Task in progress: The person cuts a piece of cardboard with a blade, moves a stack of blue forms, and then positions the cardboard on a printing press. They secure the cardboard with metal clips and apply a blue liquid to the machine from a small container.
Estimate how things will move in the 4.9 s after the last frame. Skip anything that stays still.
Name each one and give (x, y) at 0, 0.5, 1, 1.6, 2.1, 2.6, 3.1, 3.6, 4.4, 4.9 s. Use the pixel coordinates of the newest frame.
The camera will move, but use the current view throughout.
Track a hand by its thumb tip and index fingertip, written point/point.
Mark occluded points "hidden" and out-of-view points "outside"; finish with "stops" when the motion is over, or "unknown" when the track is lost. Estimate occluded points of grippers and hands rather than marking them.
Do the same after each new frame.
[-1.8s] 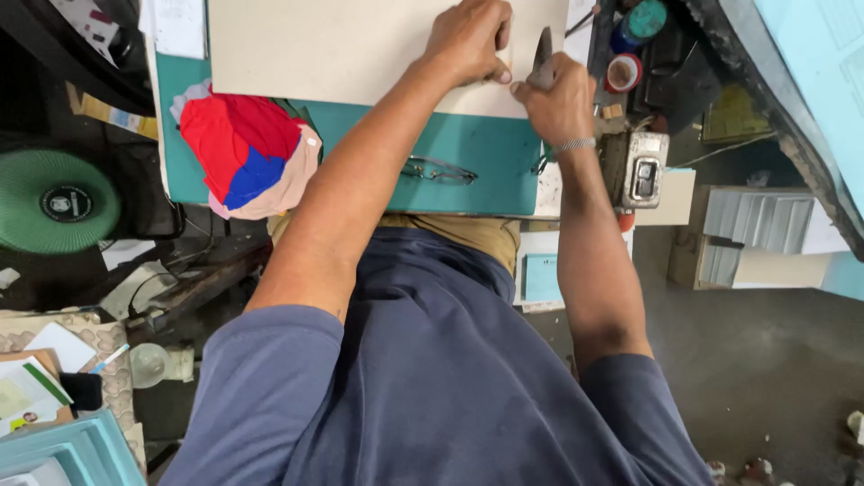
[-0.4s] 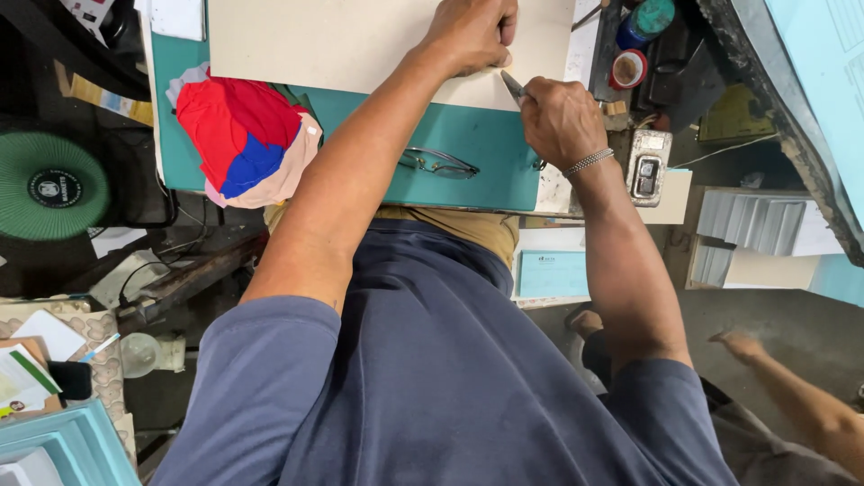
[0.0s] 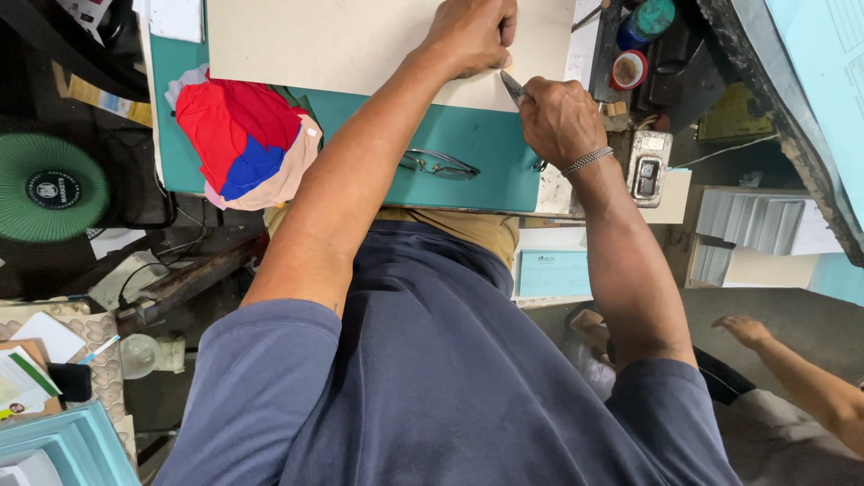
green-handled knife: (517, 92) (516, 88) (517, 99) (518, 86) (524, 82) (519, 82) (513, 107) (520, 103) (518, 95) (556, 88)
left hand: (504, 61)/(499, 43) (507, 61)/(500, 42) (503, 64)/(498, 44) (503, 56)/(496, 40) (501, 56)/(497, 41) (505, 56)/(499, 40) (506, 47)/(496, 39) (507, 46)/(496, 40) (511, 38)/(498, 34) (510, 34)/(497, 34)
right hand: (528, 96)/(532, 104) (528, 97)/(532, 108) (530, 107)/(534, 113) (528, 91)/(532, 95) (534, 87)/(538, 92) (533, 85)/(534, 91) (521, 114)/(527, 115) (529, 116)/(515, 70) (525, 112)/(519, 61) (542, 104)/(549, 102)

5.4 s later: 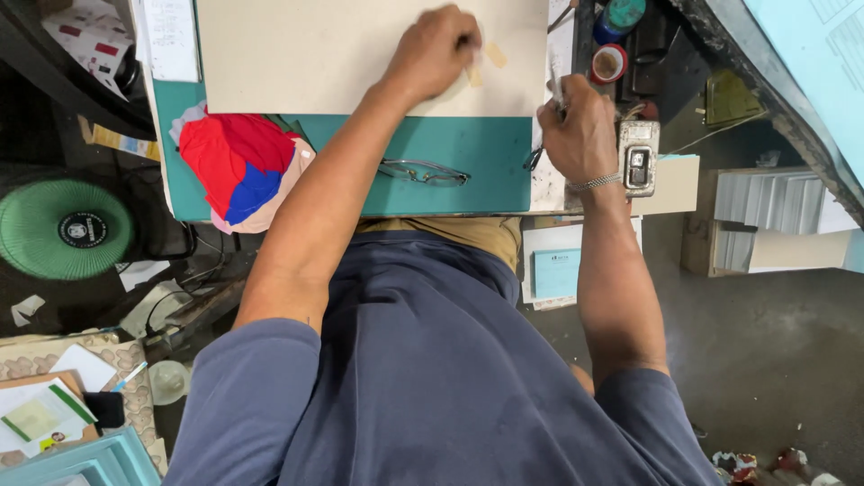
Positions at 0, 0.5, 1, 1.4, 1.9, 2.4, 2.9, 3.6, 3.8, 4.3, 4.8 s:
green-handled knife: (558, 94) (497, 99) (488, 93) (487, 92) (484, 91) (502, 104) (479, 95) (478, 92) (484, 98) (503, 131) (581, 162)
left hand: (472, 50)/(470, 43) (473, 68)/(462, 53) (464, 69)/(461, 55) (467, 73)/(462, 57) (468, 73)/(460, 59) (467, 76)/(455, 58) (472, 78)/(459, 53) (473, 71)/(462, 50) (474, 71)/(462, 51) (461, 46)/(460, 39) (471, 98)/(497, 83)
right hand: (549, 106)/(559, 100) (498, 111)/(498, 110) (493, 98)/(490, 111) (493, 97)/(493, 117) (489, 95)/(498, 113) (500, 113)/(505, 118) (495, 99)/(496, 103) (501, 105)/(504, 103) (504, 110)/(508, 111) (504, 146)/(504, 123) (570, 176)/(592, 153)

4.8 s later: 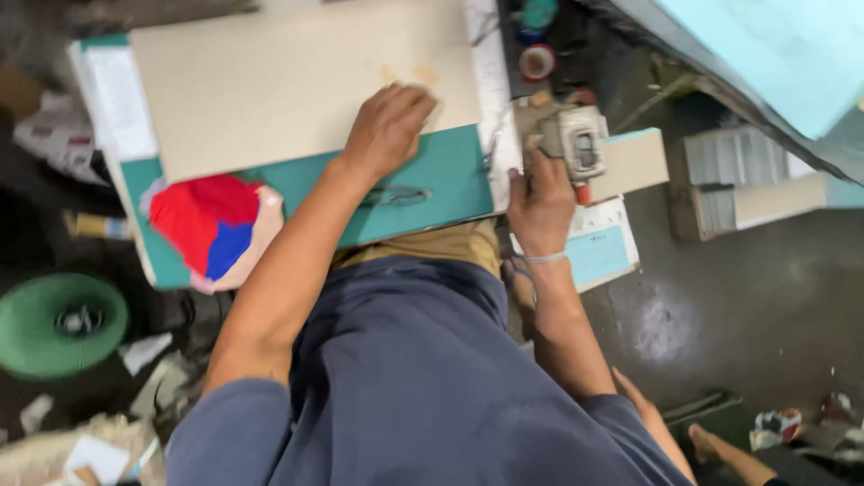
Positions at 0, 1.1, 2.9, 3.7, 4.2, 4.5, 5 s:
green-handled knife: (521, 159) (527, 152) (524, 142) (551, 153) (544, 141) (551, 139) (537, 184)
left hand: (410, 121)/(429, 104) (226, 231)/(209, 223) (266, 214)/(236, 219) (266, 221)/(247, 213) stops
right hand: (514, 174)/(528, 150) (532, 154)/(537, 185) (514, 146)/(516, 155) (543, 119)/(549, 108) (552, 105)/(550, 113) (542, 102)/(549, 97) (621, 72)/(641, 11)

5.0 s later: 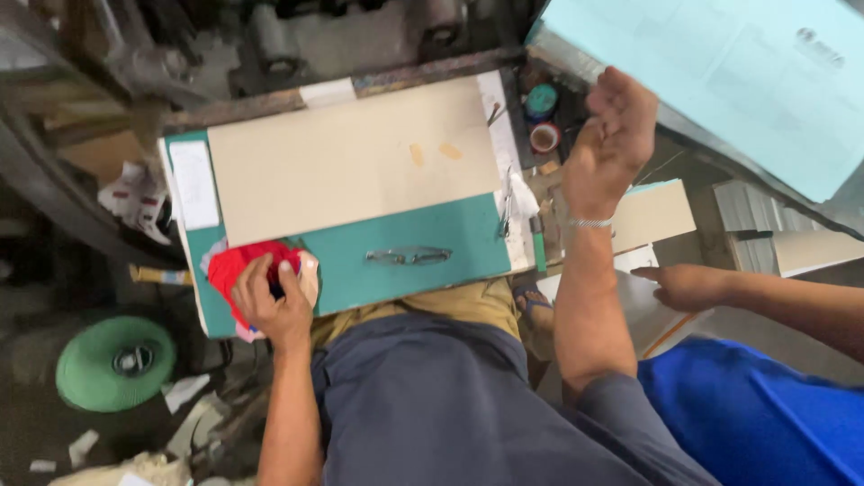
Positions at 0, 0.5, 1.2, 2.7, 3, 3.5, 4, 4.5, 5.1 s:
blue printed form sheet: (722, 74) (722, 74) (722, 74) (674, 69) (605, 84) (531, 89) (450, 55) (366, 19) (327, 26)
left hand: (282, 266)/(269, 259) (282, 266)/(267, 259) (280, 269)/(267, 261) (302, 226)/(285, 206) (476, 140)/(507, 90) (387, 122)/(393, 103) (261, 289)/(243, 279) stops
right hand: (595, 126)/(604, 77) (409, 197)/(415, 157) (457, 156)/(466, 139) (586, 86)/(583, 77) (540, 117)/(533, 104) (650, 165)/(626, 158) (564, 98)/(549, 95) (469, 13)/(464, 14) (416, 106)/(407, 66)

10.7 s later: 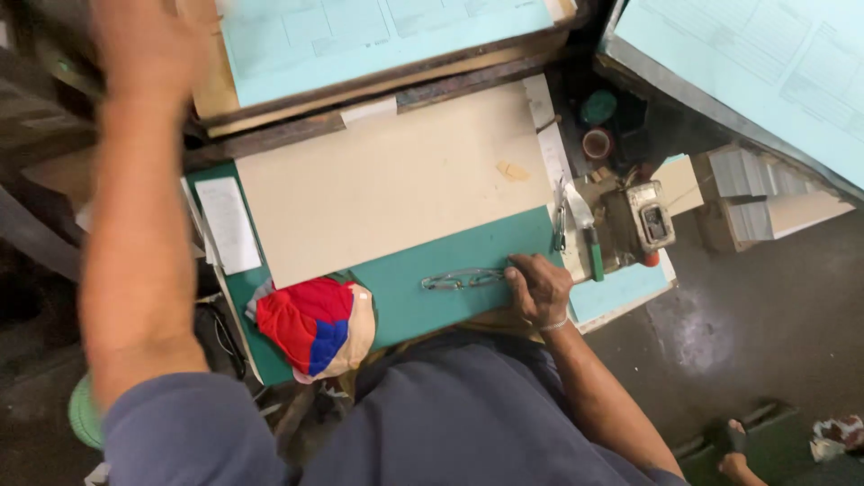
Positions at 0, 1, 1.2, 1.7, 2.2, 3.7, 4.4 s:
blue printed form sheet: (385, 34) (395, 187) (397, 196) (391, 192) (387, 188) (313, 182) (312, 186)
left hand: (185, 11)/outside (326, 248)/(323, 216) (366, 248)/(324, 219) (360, 243)/(326, 217) (339, 238)/(307, 223) (218, 267)/(205, 268) (208, 275)/(199, 276)
right hand: (508, 263)/(511, 255) (522, 258)/(514, 256) (556, 265)/(554, 254) (634, 242)/(656, 229) (651, 232)/(668, 225) (528, 157)/(524, 138) (499, 193)/(495, 178)

